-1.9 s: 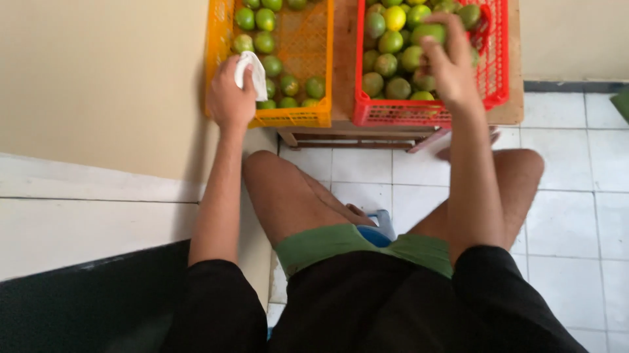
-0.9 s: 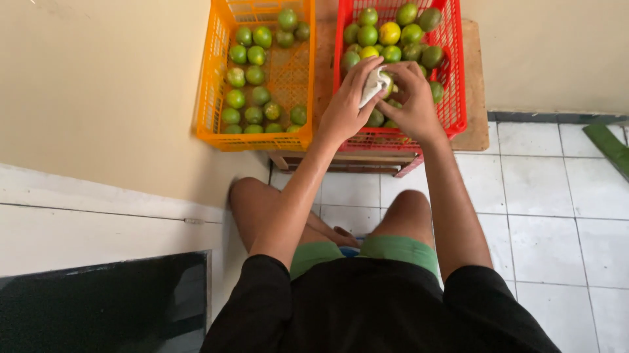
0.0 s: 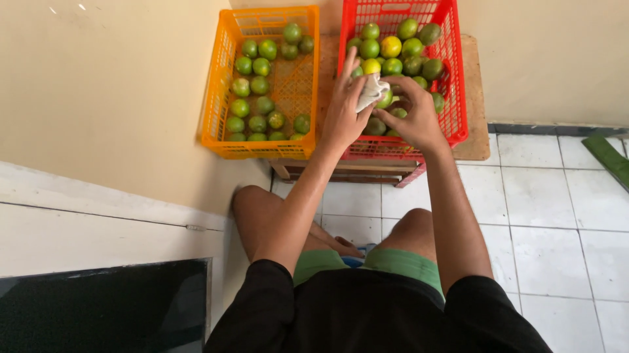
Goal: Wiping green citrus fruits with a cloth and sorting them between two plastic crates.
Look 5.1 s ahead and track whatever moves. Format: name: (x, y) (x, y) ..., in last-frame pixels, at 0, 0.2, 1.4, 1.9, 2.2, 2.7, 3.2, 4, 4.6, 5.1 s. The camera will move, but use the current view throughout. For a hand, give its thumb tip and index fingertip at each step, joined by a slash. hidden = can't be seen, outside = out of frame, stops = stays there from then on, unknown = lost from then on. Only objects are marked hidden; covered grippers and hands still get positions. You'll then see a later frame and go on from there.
white cloth with black lettering: (371, 91) (379, 97) (377, 90) (374, 91) (377, 97) (370, 88) (360, 85) (367, 88) (358, 92) (383, 103)
bright green citrus fruit: (382, 96) (383, 94) (387, 85) (386, 90) (383, 93) (379, 97) (382, 92) (394, 84) (383, 96) (386, 94)
left hand: (379, 102)/(379, 73) (375, 104)/(385, 74) (378, 100)/(383, 67) (378, 101)/(381, 74) (375, 105)/(390, 77) (372, 97)/(369, 72) (364, 85)/(374, 90) (376, 96)/(380, 91) (361, 86)/(372, 75) (365, 110)/(386, 71)
right hand: (374, 109)/(377, 81) (380, 108)/(382, 77) (386, 98)/(384, 72) (377, 102)/(381, 78) (379, 112)/(385, 78) (370, 112)/(379, 85) (379, 108)/(386, 78) (383, 98)/(402, 73) (382, 111)/(389, 81) (385, 103)/(381, 79)

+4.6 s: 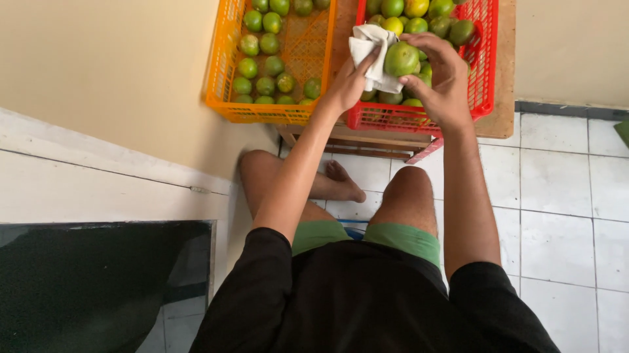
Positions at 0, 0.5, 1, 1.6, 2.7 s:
white cloth with black lettering: (374, 56) (401, 69) (378, 53) (389, 55) (383, 63)
bright green citrus fruit: (401, 60) (405, 57) (408, 53) hidden (430, 40)
left hand: (378, 48)/(391, 36) (381, 77)/(407, 31) (383, 50)/(399, 44) (394, 63)/(393, 35) (387, 64)/(389, 75)
right hand: (398, 77)/(409, 42) (403, 69)/(400, 40) (404, 71)/(423, 38) (386, 83)/(402, 49) (419, 52)/(447, 29)

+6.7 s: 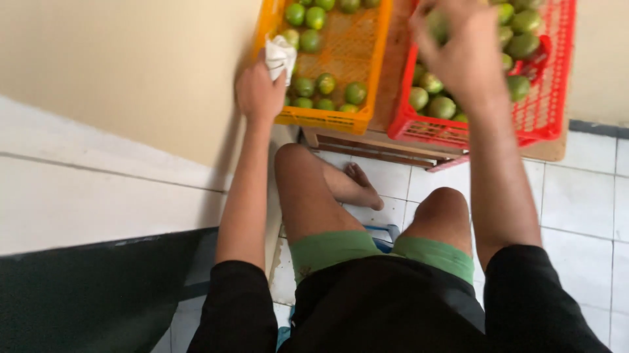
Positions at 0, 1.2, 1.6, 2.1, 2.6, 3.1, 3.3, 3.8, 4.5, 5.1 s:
white cloth with black lettering: (280, 57) (491, 74) (472, 69) (465, 62) (467, 67) (471, 69) (458, 59) (469, 66) (473, 70) (475, 86)
dull green citrus fruit: (437, 26) hidden hidden hidden hidden hidden (474, 74) hidden hidden hidden
left hand: (283, 70)/(272, 63) (484, 98)/(502, 32) (480, 71)/(476, 33) (465, 63)/(468, 32) (477, 72)/(485, 33) (478, 74)/(491, 36) (466, 65)/(473, 27) (485, 78)/(491, 32) (478, 78)/(492, 37) (473, 91)/(501, 58)
right hand: (415, 32)/(418, 35) (470, 77)/(493, 56) (461, 80)/(476, 53) (460, 77)/(475, 46) (452, 81)/(481, 40) (455, 87)/(481, 36) (444, 87)/(467, 47) (458, 86)/(479, 43) (451, 83)/(474, 41) (459, 94)/(477, 46)

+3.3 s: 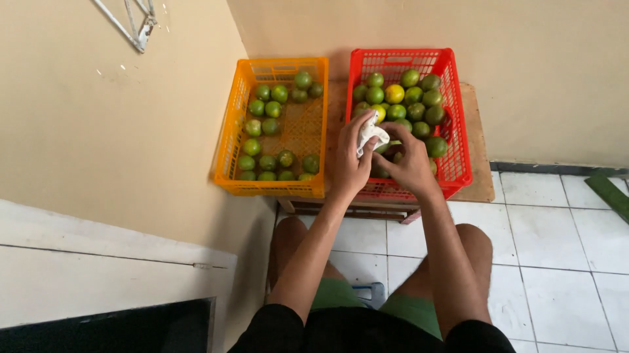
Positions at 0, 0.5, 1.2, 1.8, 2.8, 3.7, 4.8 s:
white cloth with black lettering: (371, 134) (380, 139) (385, 141) (391, 152) (377, 131) (370, 139) (384, 121)
left hand: (378, 138)/(375, 113) (394, 146)/(389, 115) (392, 146)/(391, 118) (393, 155)/(402, 132) (382, 138)/(373, 114) (397, 152)/(377, 137) (394, 145)/(380, 119)
right hand: (371, 154)/(380, 125) (381, 152)/(386, 122) (376, 150)/(384, 120) (384, 158)/(387, 124) (376, 157)/(385, 127) (380, 152)/(392, 124) (392, 150)/(414, 105)

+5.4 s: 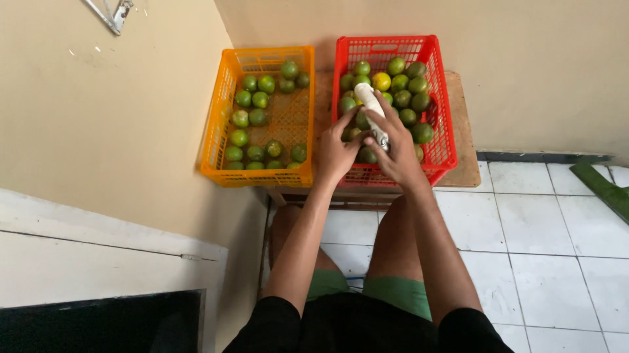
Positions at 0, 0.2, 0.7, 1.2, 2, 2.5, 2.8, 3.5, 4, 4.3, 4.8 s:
white cloth with black lettering: (372, 112) (381, 117) (365, 117) (375, 116) (367, 115) (364, 114) (382, 115) (376, 115) (381, 116) (390, 121) (380, 154)
dull green citrus fruit: (364, 119) (370, 123) (367, 123) (365, 124) hidden hidden (366, 123) (366, 124) (366, 126) (366, 127) (347, 148)
left hand: (371, 133)/(362, 107) (369, 138)/(367, 110) (366, 142)/(367, 120) (368, 137)/(362, 112) (369, 140)/(362, 117) (368, 136)/(360, 114) (371, 132)/(360, 107) (368, 137)/(362, 113) (370, 140)/(362, 116) (374, 142)/(359, 116) (356, 160)/(342, 134)
right hand: (365, 133)/(362, 109) (375, 126)/(370, 101) (359, 137)/(357, 108) (371, 124)/(364, 104) (367, 125)/(362, 105) (363, 128)/(360, 104) (377, 116)/(372, 109) (370, 126)/(367, 107) (378, 122)/(371, 109) (391, 127)/(387, 112) (385, 163)/(385, 153)

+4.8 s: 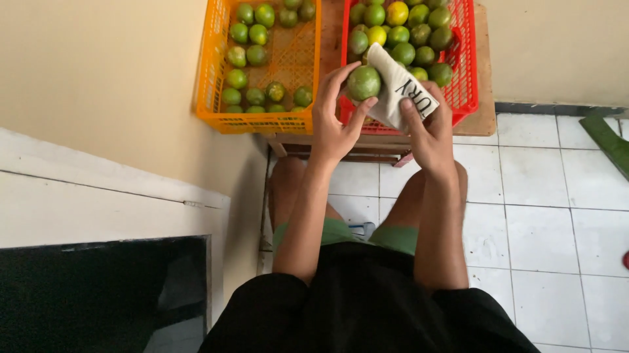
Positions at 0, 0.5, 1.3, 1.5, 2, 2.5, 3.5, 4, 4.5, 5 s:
white cloth with black lettering: (400, 90) (396, 106) (420, 102) (414, 102) (401, 105) (396, 123) (415, 116) (393, 142) (419, 122) (410, 116)
dull green citrus fruit: (364, 82) (369, 98) (388, 102) (384, 99) (380, 109) (380, 97) (382, 111) (388, 116) (393, 120) (386, 116)
left hand: (374, 97)/(359, 65) (380, 114)/(369, 75) (395, 117)/(382, 79) (387, 117)/(381, 81) (388, 118)/(384, 85) (391, 118)/(376, 83) (387, 128)/(380, 93) (385, 130)/(379, 105) (399, 136)/(393, 105) (393, 129)/(382, 94)
right hand: (405, 101)/(404, 90) (402, 102)/(411, 76) (407, 110)/(413, 71) (398, 109)/(406, 73) (395, 110)/(383, 88) (394, 125)/(386, 100) (411, 133)/(405, 97) (389, 147)/(381, 119) (409, 139)/(415, 106) (394, 133)/(397, 101)

